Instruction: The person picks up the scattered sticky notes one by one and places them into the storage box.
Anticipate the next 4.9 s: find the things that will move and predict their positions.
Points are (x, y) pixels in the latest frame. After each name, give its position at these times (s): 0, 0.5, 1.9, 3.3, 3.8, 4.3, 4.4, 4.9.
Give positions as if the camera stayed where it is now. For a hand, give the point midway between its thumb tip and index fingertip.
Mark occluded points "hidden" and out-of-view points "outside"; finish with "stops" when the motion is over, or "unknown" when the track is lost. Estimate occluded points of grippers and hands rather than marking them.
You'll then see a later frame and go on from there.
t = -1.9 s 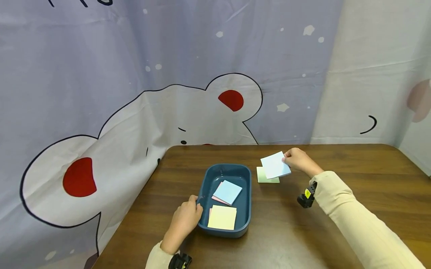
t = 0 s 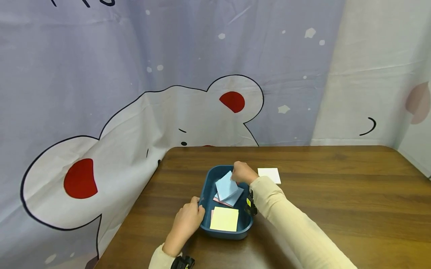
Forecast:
light green sticky note pad: (269, 176) (269, 176) (269, 176) (271, 175) (277, 172) (279, 172) (279, 172) (277, 175)
right hand: (233, 179) (233, 180) (257, 171) (272, 172) (281, 177) (285, 172) stops

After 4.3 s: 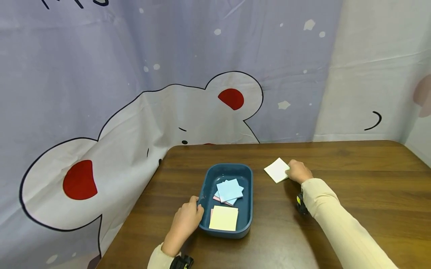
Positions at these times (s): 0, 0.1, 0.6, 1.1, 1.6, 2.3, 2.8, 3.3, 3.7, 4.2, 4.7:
light green sticky note pad: (277, 170) (278, 170) (276, 174) (277, 174) (272, 172) (261, 161) (239, 167) (226, 176) (226, 183) (226, 188) (228, 190)
right hand: (286, 169) (286, 170) (284, 171) (283, 167) (278, 163) (270, 154) (248, 159) (234, 166) (232, 172) (236, 181) (236, 179)

